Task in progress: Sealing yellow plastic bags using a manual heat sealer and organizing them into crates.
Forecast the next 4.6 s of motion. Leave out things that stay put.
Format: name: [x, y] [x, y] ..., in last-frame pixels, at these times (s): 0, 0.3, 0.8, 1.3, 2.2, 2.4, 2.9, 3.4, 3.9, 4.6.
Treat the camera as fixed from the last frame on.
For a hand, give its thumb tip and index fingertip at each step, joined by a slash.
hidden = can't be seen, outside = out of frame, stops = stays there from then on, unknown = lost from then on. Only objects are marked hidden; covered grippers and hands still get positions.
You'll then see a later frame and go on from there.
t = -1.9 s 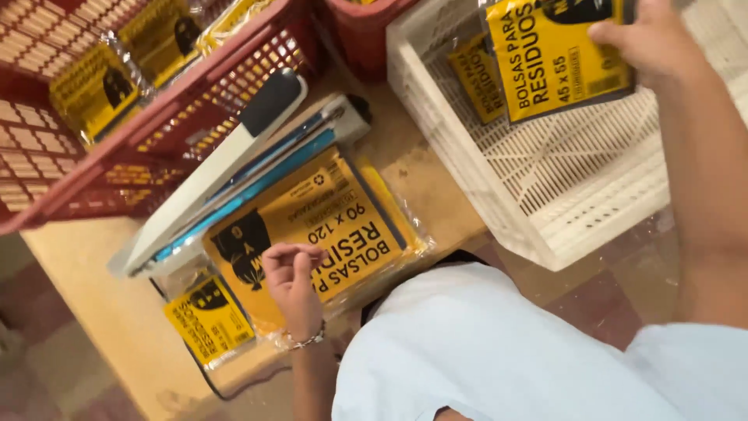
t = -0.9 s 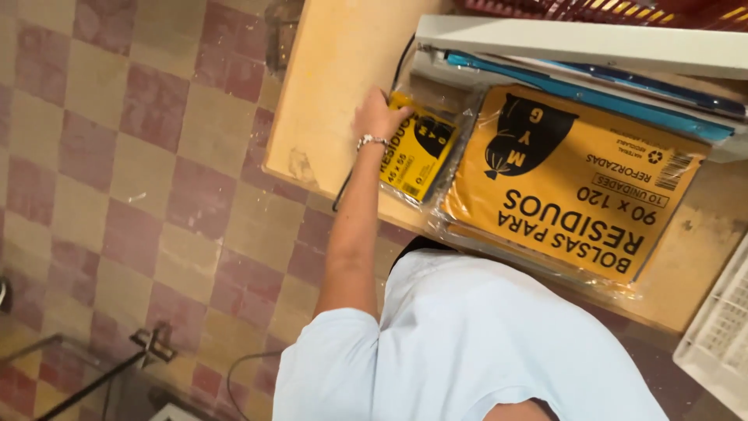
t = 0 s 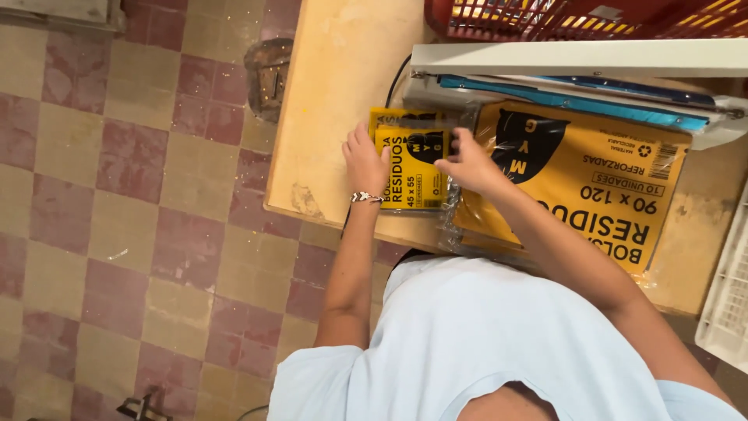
heat sealer lever with black handle: [608, 56] [608, 56] [608, 56] [608, 56] [608, 56] [608, 56] [608, 56] [608, 56] [649, 70] [585, 89]
small yellow bag pack: [414, 168] [409, 172] [452, 176] [545, 200] [505, 144] [499, 140] [493, 136] [496, 136] [494, 135] [496, 141]
small yellow bag pack: hidden hidden [454, 172] [574, 196] [605, 159] [616, 151] [614, 150] stops
left hand: [390, 150]/[366, 127] [401, 154]/[382, 149] [438, 170]/[432, 158] [538, 146]/[537, 150] [482, 111]/[473, 109] [481, 105]/[470, 103] [475, 97]/[460, 100] [475, 96]/[460, 100] [475, 92]/[460, 101] [483, 107]/[460, 102]
right hand: [437, 167]/[457, 131] [426, 177]/[441, 146] [510, 149]/[503, 132] [647, 164]/[649, 175] [674, 125]/[695, 120] [692, 123]/[705, 121] [690, 118]/[700, 115] [691, 110]/[706, 115] [697, 39]/[746, 46] [644, 73]/[666, 67]

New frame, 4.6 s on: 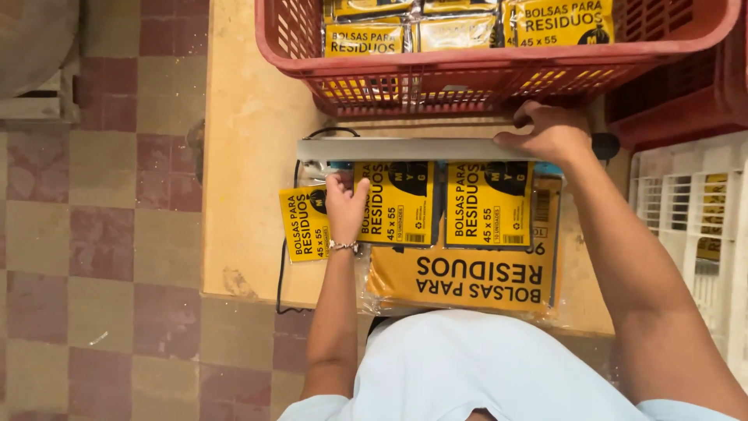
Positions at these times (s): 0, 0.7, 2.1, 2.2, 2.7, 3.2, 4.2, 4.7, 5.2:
heat sealer lever with black handle: [458, 149] [460, 151] [456, 145] [465, 148] [478, 131] stops
small yellow bag pack: [395, 203] [395, 201] [392, 202] [393, 198] [400, 252] [572, 295] [688, 199] hidden hidden
small yellow bag pack: [489, 203] [489, 203] [489, 203] [489, 203] [479, 203] [586, 295] [713, 203] hidden hidden
small yellow bag pack: [307, 223] [307, 223] [307, 223] [307, 223] [307, 223] [307, 223] [307, 223] [307, 223] [335, 211]
left hand: [368, 181]/[350, 177] [376, 192]/[365, 187] [365, 190]/[356, 195] [365, 192]/[355, 184] [369, 248]/[374, 229] [526, 275]/[522, 236] [522, 264]/[525, 254] [494, 262]/[485, 246] [305, 185]/[294, 185]
right hand: [491, 138]/[518, 123] [495, 140]/[516, 116] [484, 145]/[512, 119] [496, 153]/[502, 131] [490, 208]/[509, 196] [604, 334]/[654, 300] [724, 196]/outside [681, 166]/[685, 137] [585, 190]/[589, 164]

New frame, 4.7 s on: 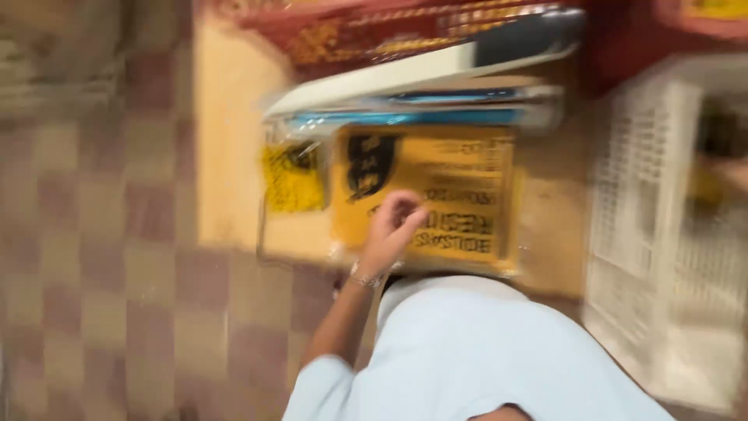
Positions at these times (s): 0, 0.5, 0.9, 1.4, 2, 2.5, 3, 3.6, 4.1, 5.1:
small yellow bag pack: [293, 177] [315, 174] [288, 194] [319, 208] [317, 207] [320, 212] [276, 185] [280, 193] stops
small yellow bag pack: outside outside outside outside outside outside outside [402, 218] [398, 214] [451, 196]
left hand: [424, 213]/[417, 197] [281, 148]/[273, 148] [245, 176]/[249, 187] [275, 188]/[282, 192] [269, 183]/[277, 187] [270, 189]/[274, 187] [216, 156]/[205, 139] [379, 204]/[369, 185] [360, 197]/[349, 190] [343, 147]/[343, 167]
right hand: [644, 118]/[655, 86] [475, 130]/[478, 103] outside outside outside outside outside [439, 195]/[457, 164] [452, 198]/[457, 190] [487, 147]/[491, 152]

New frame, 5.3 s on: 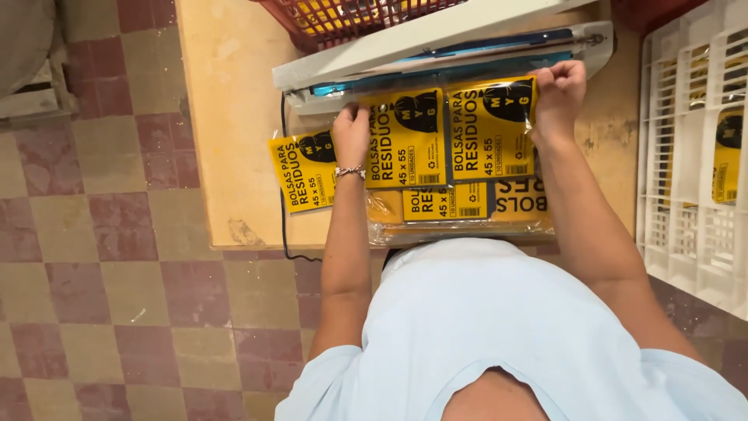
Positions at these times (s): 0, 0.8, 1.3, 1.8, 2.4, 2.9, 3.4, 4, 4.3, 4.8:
heat sealer lever with black handle: [473, 26] [473, 26] [473, 26] [473, 26] [473, 26] [473, 26] [482, 26] [445, 54] stops
small yellow bag pack: [493, 129] [496, 112] [496, 112] [489, 112] stops
small yellow bag pack: [404, 139] [391, 138] [397, 125] [390, 125] stops
left hand: [365, 107]/[369, 116] [344, 114]/[350, 112] [351, 98]/[348, 99] [345, 96]/[338, 103] [346, 96]/[336, 105] [365, 89]/[338, 100] [366, 84]/[337, 94] [358, 90]/[335, 98] [354, 114]/[339, 120] [361, 119]/[338, 121]
right hand: [541, 79]/[556, 76] [423, 101]/[430, 87] [440, 73]/[444, 72] [426, 140]/[446, 96] [418, 142]/[431, 91] [414, 142]/[417, 78] [487, 0]/outside [484, 30]/[494, 16] stops

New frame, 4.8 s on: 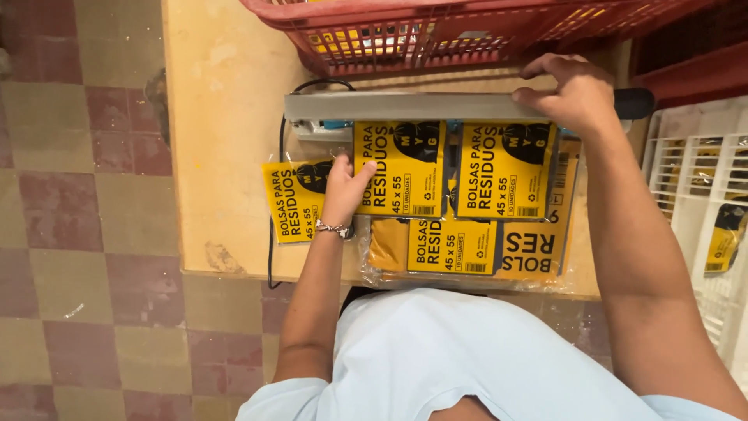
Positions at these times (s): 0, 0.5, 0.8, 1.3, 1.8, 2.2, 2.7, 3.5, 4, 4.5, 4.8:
heat sealer lever with black handle: [467, 105] [466, 111] [468, 110] [461, 109] [466, 112] [501, 96] stops
small yellow bag pack: [504, 170] [504, 170] [504, 170] [504, 170] [504, 170] [500, 167] [518, 202] [702, 322] outside outside outside
small yellow bag pack: [399, 168] [396, 172] [396, 171] [394, 170] [397, 169] [392, 177] [404, 227] [676, 306] outside outside hidden
left hand: [375, 163]/[345, 156] [376, 165]/[342, 156] [373, 171]/[343, 155] [368, 167]/[343, 153] [375, 164]/[367, 152] [362, 178]/[365, 168] [369, 234]/[377, 227] [607, 306]/[620, 270] [558, 283]/[562, 272] [552, 270]/[551, 258] [550, 270]/[549, 256]
right hand: [516, 95]/[523, 76] [513, 98]/[522, 75] [512, 97]/[520, 74] [507, 100]/[514, 78] [520, 85]/[524, 68] [512, 160]/[553, 148] [542, 205]/[561, 182] [730, 334]/outside outside outside outside

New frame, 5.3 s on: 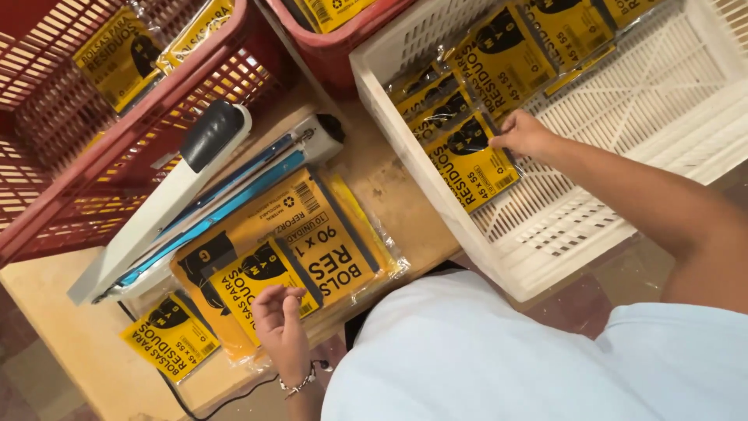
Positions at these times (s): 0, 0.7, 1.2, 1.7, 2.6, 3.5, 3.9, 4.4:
small yellow bag pack: [473, 161] [480, 171] [497, 196] [504, 187] hidden hidden hidden hidden
small yellow bag pack: [172, 337] [172, 337] [172, 337] [172, 337] [185, 324] [128, 378] [230, 296] [235, 266]
small yellow bag pack: [264, 289] [264, 289] [264, 289] [264, 289] [264, 289] [212, 333] [278, 285] [281, 227]
left hand: [291, 296]/[284, 286] [299, 302]/[291, 293] [295, 299]/[284, 293] [253, 325]/[245, 319] [166, 326]/[134, 345] outside [170, 297]/[172, 297] [163, 275]/[161, 269]
right hand: [490, 144]/[504, 136] [486, 165]/[500, 149] [501, 187]/[511, 182] [470, 117]/[481, 117] [313, 223]/[312, 220] [227, 299]/[229, 304] [276, 225]/[283, 223] [279, 161]/[284, 161]

